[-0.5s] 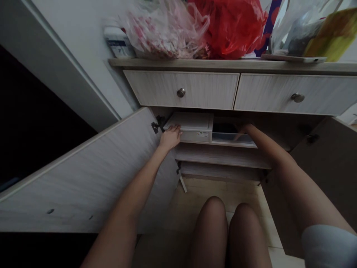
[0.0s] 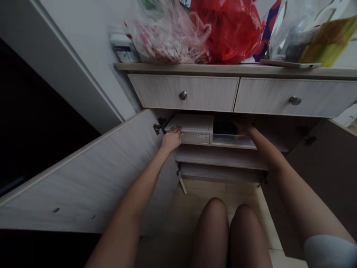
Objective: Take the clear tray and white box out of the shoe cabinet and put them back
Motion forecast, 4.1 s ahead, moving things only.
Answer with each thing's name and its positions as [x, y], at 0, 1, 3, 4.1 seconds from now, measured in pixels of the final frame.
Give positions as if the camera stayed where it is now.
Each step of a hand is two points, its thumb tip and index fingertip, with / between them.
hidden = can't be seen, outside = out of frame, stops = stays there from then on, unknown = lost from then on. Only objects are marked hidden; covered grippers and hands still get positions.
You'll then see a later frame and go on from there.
left wood-grain cabinet door: [102, 179] [102, 179] [166, 184] [191, 151]
right wood-grain cabinet door: [321, 179] [321, 179] [317, 204] [273, 160]
black shoe-like item: [228, 130] [266, 132] [288, 149] hidden
left hand: [181, 134]/[181, 128] [181, 134]/[181, 128] [149, 207]/[148, 195] [223, 146]/[222, 143]
right hand: [234, 138]/[230, 121] [257, 134]/[273, 128] outside [242, 141]/[240, 144]

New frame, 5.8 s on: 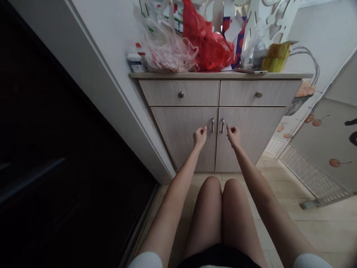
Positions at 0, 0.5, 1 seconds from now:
left hand: [205, 127]/[206, 133] [205, 128]/[209, 141] [210, 127]/[211, 139]
right hand: [228, 124]/[229, 131] [235, 126]/[233, 140] [226, 127]/[228, 137]

